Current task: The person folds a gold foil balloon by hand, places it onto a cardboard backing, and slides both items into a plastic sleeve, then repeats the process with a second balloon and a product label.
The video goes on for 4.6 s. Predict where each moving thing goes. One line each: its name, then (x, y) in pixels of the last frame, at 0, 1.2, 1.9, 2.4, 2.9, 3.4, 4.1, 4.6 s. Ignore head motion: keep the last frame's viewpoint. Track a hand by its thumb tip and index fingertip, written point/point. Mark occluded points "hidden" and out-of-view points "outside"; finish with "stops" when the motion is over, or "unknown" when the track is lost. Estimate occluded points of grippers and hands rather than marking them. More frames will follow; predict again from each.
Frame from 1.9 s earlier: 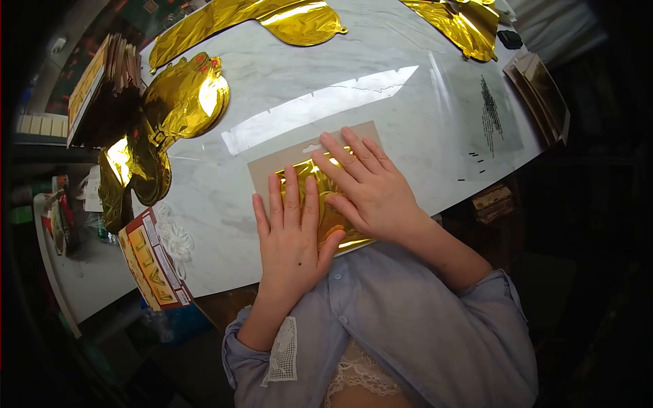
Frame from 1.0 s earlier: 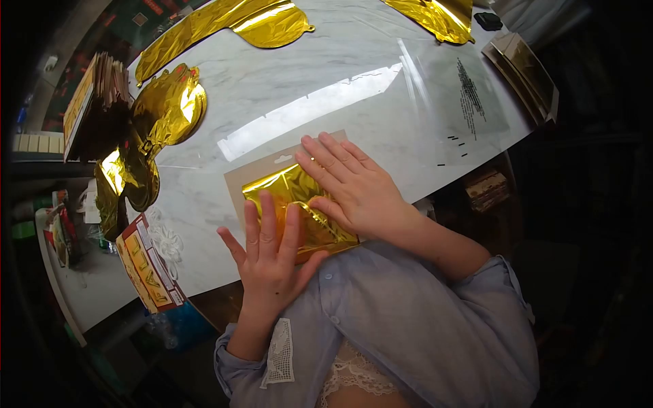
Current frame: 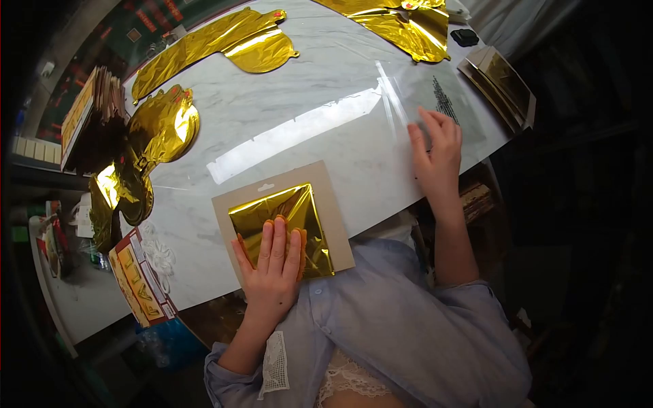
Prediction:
folded gold foil balloon: (281, 235) (274, 235) (273, 235) (273, 235) (281, 241) (243, 241) (269, 226) (282, 239)
left hand: (290, 255)/(290, 230) (292, 257)/(289, 230) (235, 271)/(195, 230) (215, 250)/(197, 223) (248, 234)/(233, 205) (223, 270)/(200, 281) (261, 291)/(235, 255) (269, 291)/(267, 281)
right hand: (412, 129)/(420, 110) (279, 235)/(247, 212) (302, 189)/(281, 162) (330, 184)/(319, 159) (297, 205)/(301, 187) (293, 214)/(282, 203) (340, 246)/(307, 201) (346, 249)/(327, 245)

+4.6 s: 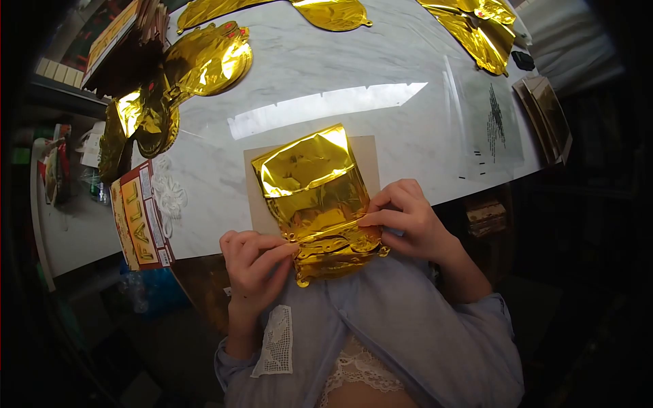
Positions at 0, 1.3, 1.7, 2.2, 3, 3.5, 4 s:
folded gold foil balloon: (316, 204) (309, 180) (309, 178) (309, 178) (308, 169) (305, 166) (306, 182)
left hand: (286, 257)/(290, 245) (282, 236)/(276, 231) (281, 230)/(262, 215) (278, 230)/(255, 209) (343, 238)/(341, 183) (341, 238)/(338, 183) (241, 214)/(265, 180)
right hand: (379, 229)/(365, 220) (368, 203)/(368, 195) (361, 191)/(360, 176) (357, 185)/(359, 164) (358, 182)/(359, 164) (331, 247)/(329, 186) (345, 229)/(348, 170)

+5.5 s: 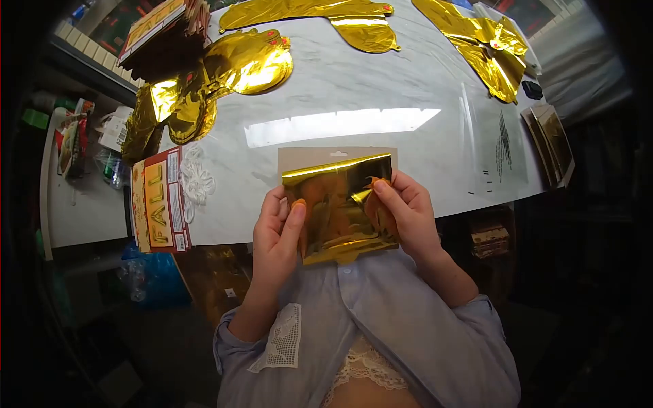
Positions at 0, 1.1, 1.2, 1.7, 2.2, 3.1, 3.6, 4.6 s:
folded gold foil balloon: (340, 209) (313, 183) (315, 184) (330, 198) (329, 197) (338, 197) (340, 195) (346, 201)
left hand: (295, 206)/(298, 182) (243, 209)/(247, 173) (247, 208)/(255, 174) (274, 206)/(276, 197) (277, 208)/(280, 200) (292, 209)/(292, 203) (283, 203)/(296, 182) (330, 191)/(340, 150)
right hand: (376, 180)/(367, 189) (357, 202)/(355, 145) (359, 203)/(356, 145) (388, 173)/(373, 166) (368, 181)/(359, 170) (365, 185)/(357, 172) (371, 179)/(372, 166) (371, 183)/(356, 153)

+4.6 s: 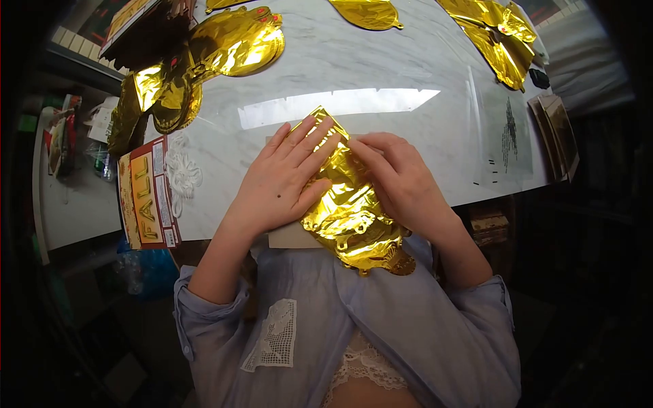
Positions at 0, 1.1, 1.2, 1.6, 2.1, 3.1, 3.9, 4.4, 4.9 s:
folded gold foil balloon: (344, 192) (326, 195) (324, 195) (330, 199) (317, 184) (309, 174) (320, 165) (325, 162) (326, 158)
left hand: (326, 181)/(336, 136) (185, 253)/(179, 228) (213, 236)/(219, 214) (301, 168)/(316, 127) (302, 169)/(315, 131) (252, 178)/(266, 174) (271, 198)/(273, 192) (276, 191)/(274, 180) (274, 197)/(279, 188)

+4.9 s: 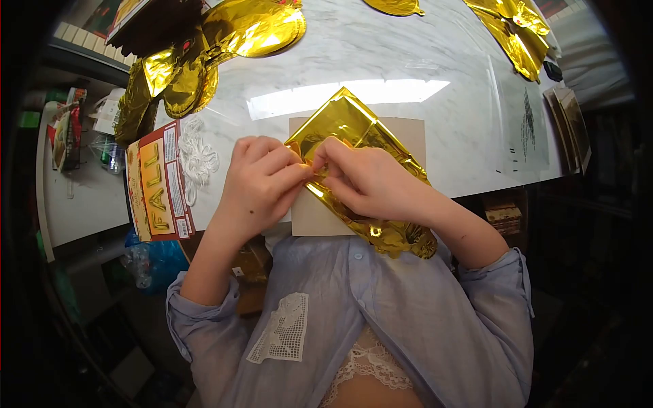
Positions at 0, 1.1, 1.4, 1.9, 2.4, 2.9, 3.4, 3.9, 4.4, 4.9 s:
folded gold foil balloon: (355, 141) (355, 157) (357, 159) (356, 157) (338, 146) (343, 113) (345, 189) (396, 203) (421, 175) (423, 177)
FALL product label card: (159, 182) (159, 182) (159, 182) (159, 182) (159, 182) (158, 187) (122, 166) (326, 130) (337, 127) (348, 128)
left hand: (299, 181)/(305, 172) (300, 203)/(310, 175) (319, 194)/(313, 177) (321, 190)/(313, 181) (324, 192)/(313, 181) (326, 197)/(315, 183) (328, 196)/(315, 190) (329, 198)/(315, 184) (328, 196)/(307, 187) (330, 198)/(307, 188)
right hand: (328, 178)/(324, 163) (340, 216)/(335, 194) (349, 224)/(343, 196) (335, 222)/(329, 201) (335, 204)/(331, 189) (158, 158)/(158, 121) (129, 123)/(134, 107) (398, 117)/(396, 95) (352, 224)/(339, 201) (357, 214)/(348, 200)

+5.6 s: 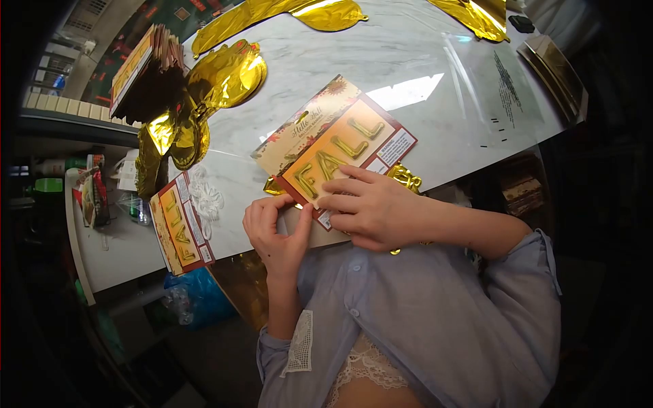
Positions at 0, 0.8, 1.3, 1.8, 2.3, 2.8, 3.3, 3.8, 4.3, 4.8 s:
folded gold foil balloon: (404, 178) (395, 175) (381, 170) (372, 172) (367, 198) (370, 201) (363, 206) (370, 205) stops
FALL product label card: (335, 153) (327, 153) (320, 151) (307, 159) (306, 162) (304, 165) (304, 164) (305, 164) (307, 165) hidden
left hand: (308, 208)/(287, 193) (309, 172)/(312, 133) (305, 172)/(303, 133) (295, 178)/(301, 132) (321, 179)/(320, 139) (323, 182)/(322, 141) unknown
right hand: (351, 233)/(343, 224) (345, 226)/(339, 219) (359, 237)/(350, 219) (356, 237)/(348, 220) (404, 215)/(375, 203) (404, 211)/(384, 207) (396, 189)/(382, 182) (416, 212)/(385, 199) (408, 187)/(389, 183) (422, 196)/(386, 194)

